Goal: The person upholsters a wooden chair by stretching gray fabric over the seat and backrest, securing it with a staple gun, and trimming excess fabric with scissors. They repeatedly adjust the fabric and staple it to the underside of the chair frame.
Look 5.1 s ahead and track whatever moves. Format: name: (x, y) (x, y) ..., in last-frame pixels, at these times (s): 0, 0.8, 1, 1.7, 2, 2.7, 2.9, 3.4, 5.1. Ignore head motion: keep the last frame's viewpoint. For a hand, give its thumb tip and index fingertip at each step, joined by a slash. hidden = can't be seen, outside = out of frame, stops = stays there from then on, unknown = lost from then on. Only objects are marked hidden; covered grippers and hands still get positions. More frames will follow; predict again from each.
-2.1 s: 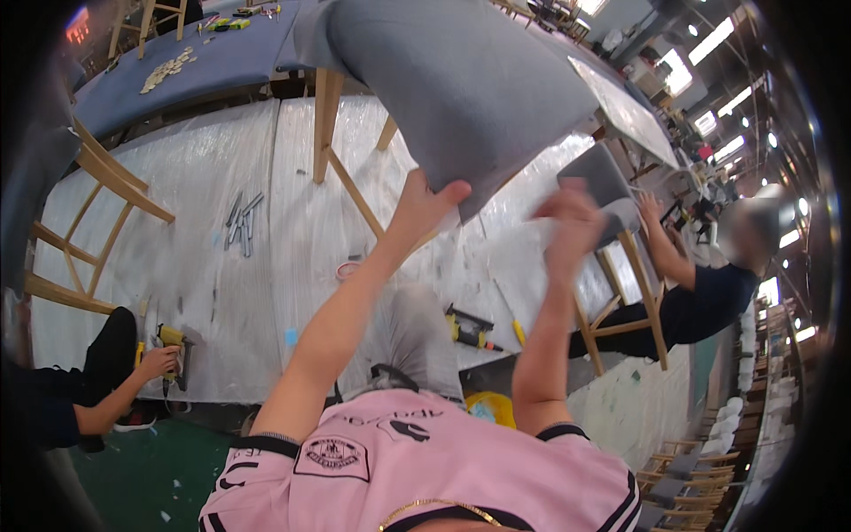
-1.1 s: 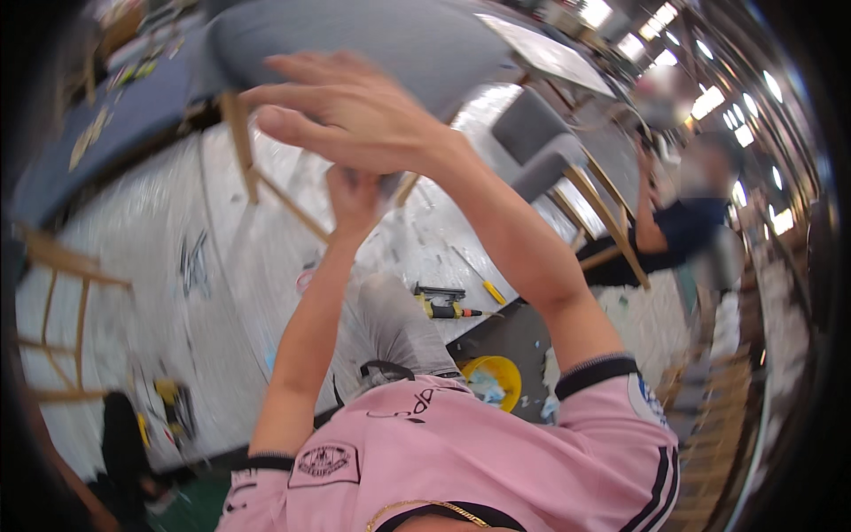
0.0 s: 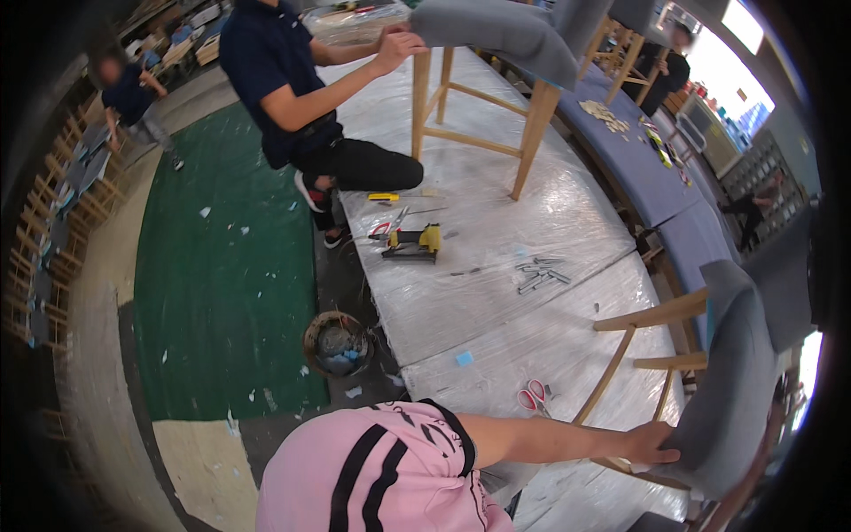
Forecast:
wooden chair with gray upholstery: (718, 372) (720, 382) (729, 403) (695, 431) (711, 378) (720, 440) (722, 426) (736, 413) (687, 389)
left hand: (678, 458)/(671, 449) (665, 474)/(653, 471) (676, 449)/(666, 442) (678, 454)/(659, 452) (669, 450)/(661, 447) (656, 423)/(660, 419) (691, 342)/(690, 338) (796, 247)/(791, 188) (787, 217)/(760, 148)

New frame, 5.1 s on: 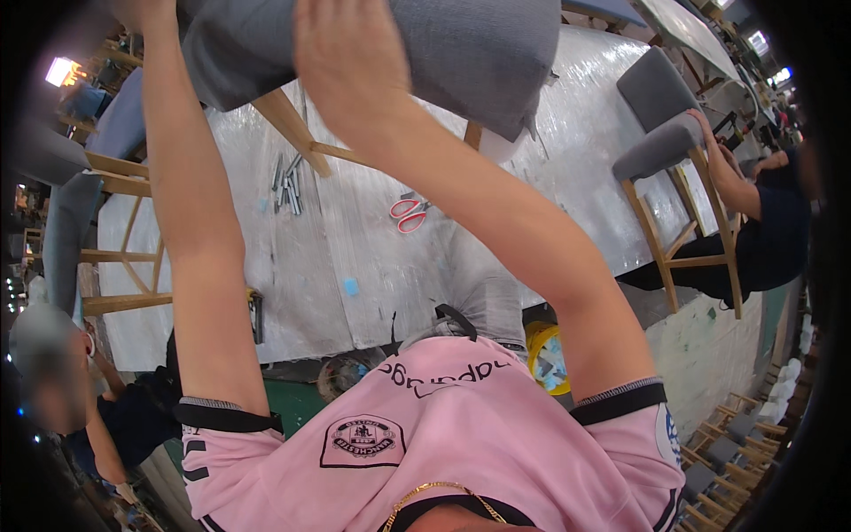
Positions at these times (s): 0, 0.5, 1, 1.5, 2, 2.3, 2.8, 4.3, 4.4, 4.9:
wooden chair with gray upholstery: (399, 53) (358, 33) (348, 30) (486, 71) (428, 109) stops
long yellow-handled screwdriver: (585, 252) (585, 252) (585, 252) (585, 252) (585, 252) (585, 252) (585, 252) (577, 254) (579, 248) (523, 231)
small piece of white padding: (503, 144) (503, 144) (491, 161) (486, 181) (515, 261) (452, 243) hidden hidden hidden hidden
right hand: (307, 42)/outside (450, 185)/(453, 174) (497, 149)/(473, 150) (508, 168)/(498, 190) (527, 254)/(522, 253) (472, 239)/(466, 235) (404, 340)/(398, 328) (582, 237)/(587, 232) (584, 231)/(586, 227) (543, 208)/(541, 199)

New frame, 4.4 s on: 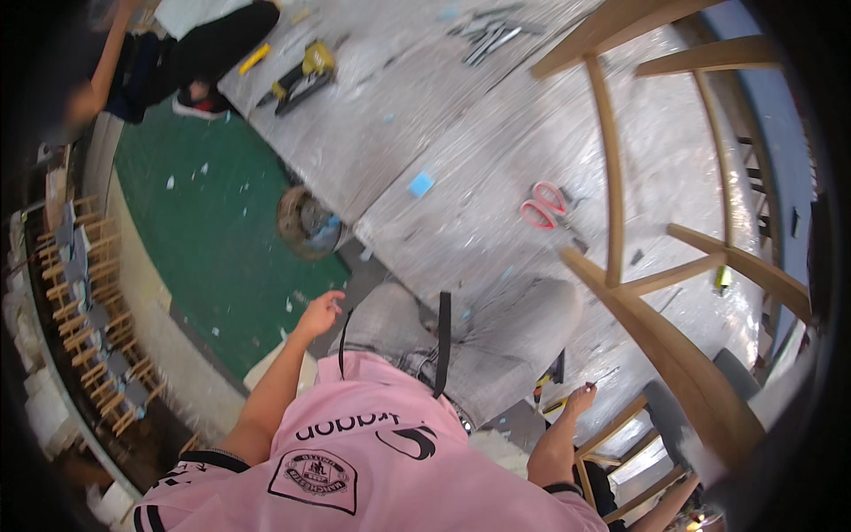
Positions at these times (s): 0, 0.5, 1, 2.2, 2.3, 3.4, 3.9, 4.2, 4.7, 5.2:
wooden chair with gray upholstery: (745, 266) (745, 266) (791, 144) hidden hidden hidden hidden hidden hidden hidden
long yellow-handled screwdriver: (569, 398) (588, 396) (653, 450) (539, 447) (541, 456) (590, 502) outside outside outside (661, 520)
small piece of white padding: hidden hidden hidden (594, 352) (598, 362) hidden (712, 426) (743, 432) hidden hidden
left hand: (333, 303)/(342, 294) (406, 199)/(419, 191) (704, 44)/outside (579, 335)/(618, 314) (585, 350)/(627, 331) (707, 471)/(714, 499) (741, 466)/(751, 456) (746, 478)/(760, 454) (744, 481)/(759, 460) (746, 481)/(754, 467)
right hand: (582, 382)/(586, 381) (605, 370)/(612, 361) (697, 350)/(698, 350) (585, 372)/(574, 344) (589, 377)/(577, 352) (626, 403)/(631, 384) (704, 447)/(714, 429) (737, 449)/(742, 442) (732, 438)/(727, 421) (675, 423)/(669, 394)

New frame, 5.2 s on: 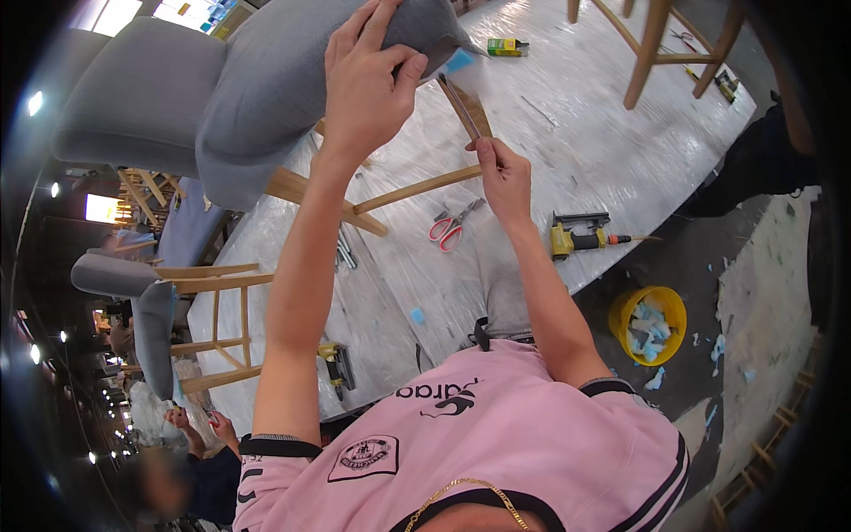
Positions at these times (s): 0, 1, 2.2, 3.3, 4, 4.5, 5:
wooden chair with gray upholstery: (279, 93) (277, 94) (284, 71) (267, 104) (277, 101) (276, 102) (286, 69)
long yellow-handled screwdriver: (479, 136) (455, 139) (406, 143) (403, 149) (397, 151) (392, 144) (420, 184)
left hand: (418, 63)/(413, 62) (414, 60)/(406, 62) (454, 38)/(446, 13) (457, 28)/(443, 10) (460, 27)/(445, 9) (459, 26)/(443, 10) (450, 32)/(443, 5)
right hand: (478, 140)/(472, 150) (458, 141)/(446, 152) (413, 108)/(389, 121) (418, 99)/(392, 115) (420, 94)/(389, 114) (418, 92)/(391, 108) (424, 162)/(411, 174)

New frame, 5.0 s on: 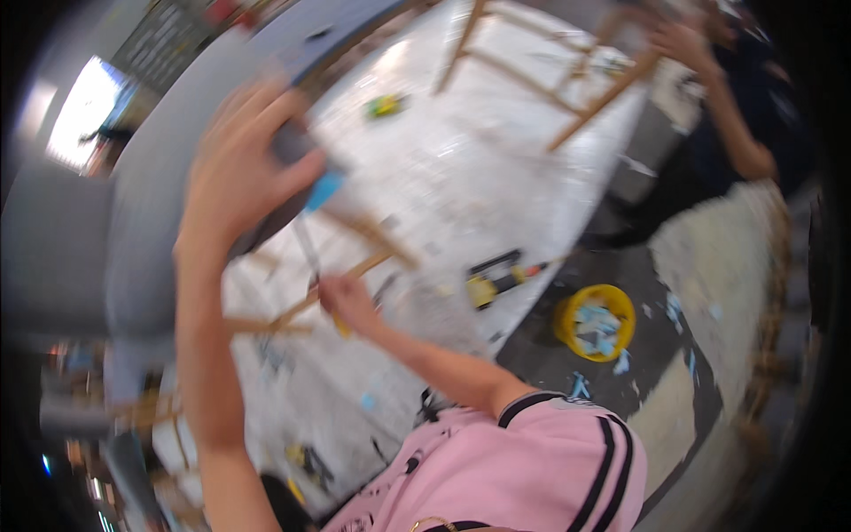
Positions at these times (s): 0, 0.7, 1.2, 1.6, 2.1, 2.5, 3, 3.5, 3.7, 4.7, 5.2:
wooden chair with gray upholstery: (166, 213) (172, 203) (145, 257) (155, 279) (145, 275) (156, 247) (150, 260) (152, 252) (148, 271) (147, 249) (177, 224)
long yellow-handled screwdriver: (326, 293) (437, 264) stops
left hand: (305, 152)/(292, 122) (293, 151)/(270, 65) (107, 309)/(83, 340) (115, 284)/(89, 325) (112, 295)/(91, 316) (118, 288)/(96, 315) (114, 290)/(92, 315) (116, 289)/(91, 320) (117, 296)/(95, 324) (107, 287)/(94, 311) (124, 340)/(113, 349)
right hand: (321, 276)/(313, 289) (408, 175)/(419, 160) (216, 164)/(213, 111) (148, 237)/(141, 185) (162, 242)/(146, 194) (205, 152)/(211, 108) (143, 304)/(113, 270) (206, 161)/(211, 105) (162, 262)/(143, 203) (147, 224)/(145, 176) (243, 285)/(249, 288)

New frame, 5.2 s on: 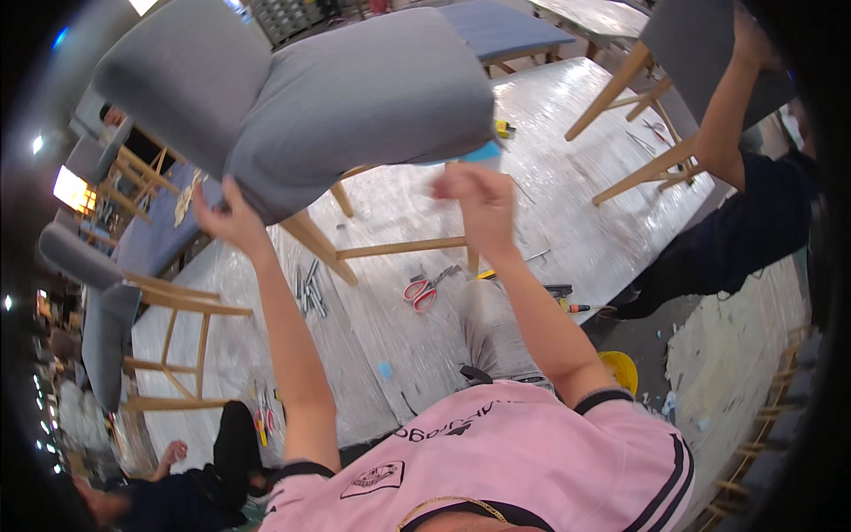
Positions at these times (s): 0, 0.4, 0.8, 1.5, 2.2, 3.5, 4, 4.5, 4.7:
wooden chair with gray upholstery: (346, 120) (367, 112) (371, 114) (379, 132) (376, 122) (319, 122) (308, 126) (335, 139) (326, 137)
left hand: (231, 180)/(206, 185) (452, 134)/(479, 167) (470, 148)/(482, 167) (483, 172)/(486, 188) (474, 178)/(474, 192) (475, 110)/(470, 94) (406, 117)/(398, 91) (345, 71)/(333, 38) (438, 101)/(436, 70)
right hand: (434, 172)/(423, 182) (500, 131)/(492, 164) (498, 135)/(499, 160) (498, 157)/(496, 187) (485, 146)/(476, 172) (457, 156)/(450, 153) (468, 149)/(455, 156) (452, 165)/(446, 189) (448, 163)/(441, 190)

